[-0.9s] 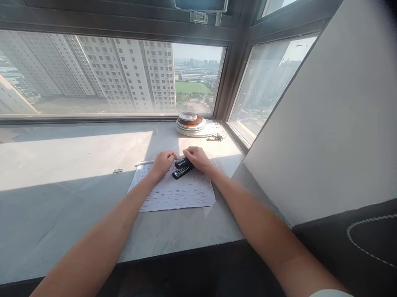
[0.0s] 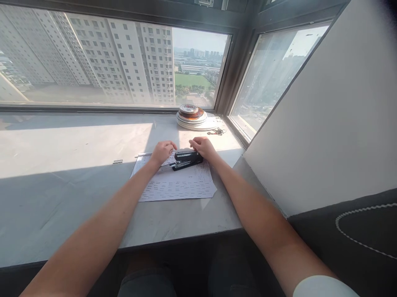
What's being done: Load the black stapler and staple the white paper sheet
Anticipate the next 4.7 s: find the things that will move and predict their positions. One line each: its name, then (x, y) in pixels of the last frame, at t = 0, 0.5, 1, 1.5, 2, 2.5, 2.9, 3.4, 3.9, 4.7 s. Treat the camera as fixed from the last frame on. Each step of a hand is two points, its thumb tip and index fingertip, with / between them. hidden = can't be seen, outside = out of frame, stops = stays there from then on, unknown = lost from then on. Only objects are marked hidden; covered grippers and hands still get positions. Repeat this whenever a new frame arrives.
black stapler: (187, 159) (186, 159) (182, 141) (191, 138) (179, 165) stops
silver staple strip: hidden hidden hidden hidden (179, 143) (181, 147) (190, 141) (203, 143) (215, 144) (215, 144)
silver staple strip: (117, 162) (117, 162) (117, 162) (117, 162) (117, 162) (117, 162) (117, 162) (117, 162) (116, 160) (154, 157)
left hand: (172, 149)/(175, 150) (167, 143)/(169, 143) (167, 133)/(170, 137) (162, 135)/(166, 136) (181, 144)/(178, 148) (185, 151)/(181, 155) (184, 148)/(182, 152) (160, 138)/(163, 142) (116, 166)/(121, 158) (155, 159)/(156, 157)
right hand: (190, 141)/(192, 149) (186, 165)/(182, 157) (188, 144)/(176, 143) (192, 140)/(189, 133) (180, 168)/(176, 161) (182, 148)/(180, 148) (191, 139)/(191, 141) (213, 143)/(212, 142) (187, 167)/(178, 159) (186, 169)/(178, 159)

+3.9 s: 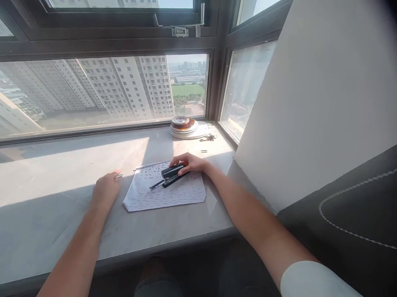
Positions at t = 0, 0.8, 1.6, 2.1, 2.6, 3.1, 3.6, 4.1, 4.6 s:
silver staple strip: (119, 176) (150, 169) (162, 180) (161, 181) (160, 182) (157, 176) (159, 179) hidden hidden
left hand: (119, 181)/(123, 174) (151, 172)/(152, 169) (163, 184)/(163, 180) (165, 185)/(162, 183) (164, 185)/(163, 183) (159, 176)/(156, 174) (161, 180)/(158, 176) (163, 184)/(162, 182) (162, 183)/(159, 181)

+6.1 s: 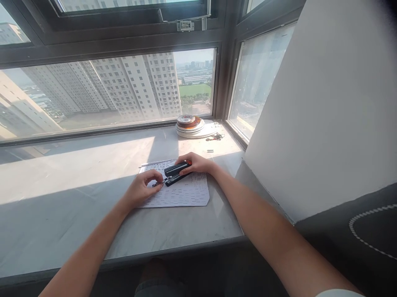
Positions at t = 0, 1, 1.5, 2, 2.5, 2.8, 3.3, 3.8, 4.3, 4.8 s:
black stapler: (177, 172) (176, 181) (202, 182) (170, 192) stops
left hand: (163, 184)/(162, 183) (160, 184)/(158, 180) (99, 198)/(104, 190) (77, 221)/(82, 206) (53, 221)/(61, 211) (18, 232)/(34, 220) (24, 228)/(44, 221) (56, 224)/(50, 238) (60, 228)/(47, 245) (60, 227)/(51, 243)
right hand: (180, 175)/(176, 169) (172, 181)/(168, 174) (202, 172)/(197, 178) (207, 156)/(205, 153) (165, 167)/(161, 165) (125, 177)/(118, 176) (133, 177)/(127, 169) (176, 166)/(171, 161) (184, 167)/(181, 167) (182, 167)/(181, 171)

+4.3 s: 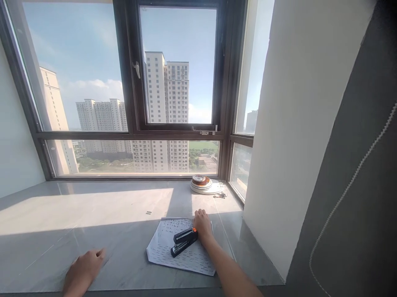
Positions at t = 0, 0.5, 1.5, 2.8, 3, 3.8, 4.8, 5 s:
black stapler: (184, 241) (184, 241) (185, 249) (186, 245) (186, 245) (187, 245) stops
left hand: (108, 253)/(98, 266) (107, 252)/(98, 265) (130, 247)/(131, 260) (146, 250)/(145, 262) (146, 249)/(146, 260) (148, 249)/(144, 263) (146, 247)/(136, 257) (142, 248)/(131, 255)
right hand: (198, 217)/(195, 217) (197, 217)/(195, 221) (191, 242)/(186, 233) (193, 247)/(187, 233) (193, 247)/(187, 234) (193, 246)/(189, 234) (204, 227)/(214, 241) (206, 226)/(218, 237)

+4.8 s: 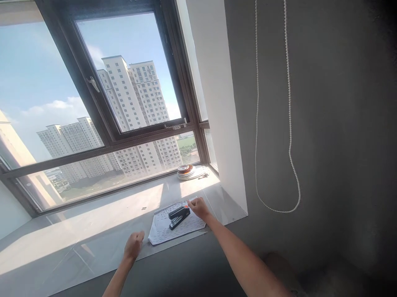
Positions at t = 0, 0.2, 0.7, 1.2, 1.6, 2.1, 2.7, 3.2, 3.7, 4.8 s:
black stapler: (179, 216) (179, 216) (179, 216) (179, 216) (179, 216) (179, 216) (177, 218) (195, 203) (207, 202) (199, 205)
left hand: (144, 232)/(138, 241) (141, 233)/(133, 241) (142, 220)/(133, 232) (140, 219)/(130, 233) (140, 218)/(135, 230) (142, 218)/(135, 230) (161, 229)/(162, 225) (160, 229)/(163, 224) (160, 229)/(162, 225) (161, 233)/(164, 229)
right hand: (187, 201)/(197, 208) (189, 200)/(199, 205) (190, 199)/(200, 202) (191, 202)/(202, 201) (190, 205)/(201, 201) (188, 207)/(199, 203) (183, 221)/(177, 210) (201, 204)/(197, 199) (212, 200)/(207, 196) (203, 205)/(194, 199)

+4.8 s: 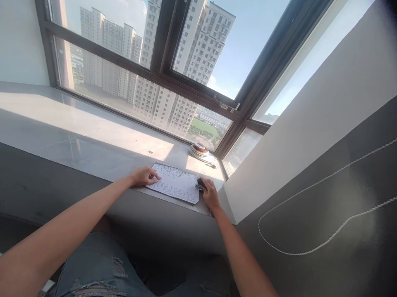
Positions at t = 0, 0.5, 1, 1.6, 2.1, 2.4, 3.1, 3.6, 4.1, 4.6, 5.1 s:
black stapler: (202, 185) (198, 183) (196, 182) (195, 183) (199, 181) (210, 181) (174, 177) (177, 177) (175, 176) stops
left hand: (158, 181)/(160, 180) (158, 181)/(160, 179) (157, 181)/(160, 179) (158, 180)/(160, 179) (157, 180)/(160, 179) (157, 181)/(160, 180) (157, 175)/(154, 178) (168, 165)/(166, 169) (167, 164)/(168, 169) (166, 163)/(167, 168) (169, 165)/(167, 169)
right hand: (204, 187)/(199, 177) (196, 182)/(195, 175) (197, 182)/(194, 176) (196, 184)/(191, 179) (200, 184)/(201, 178) (209, 180)/(212, 178) (178, 181)/(178, 173) (186, 174)/(181, 177) (185, 175)/(180, 177) (184, 175)/(180, 175) (181, 182)/(177, 178)

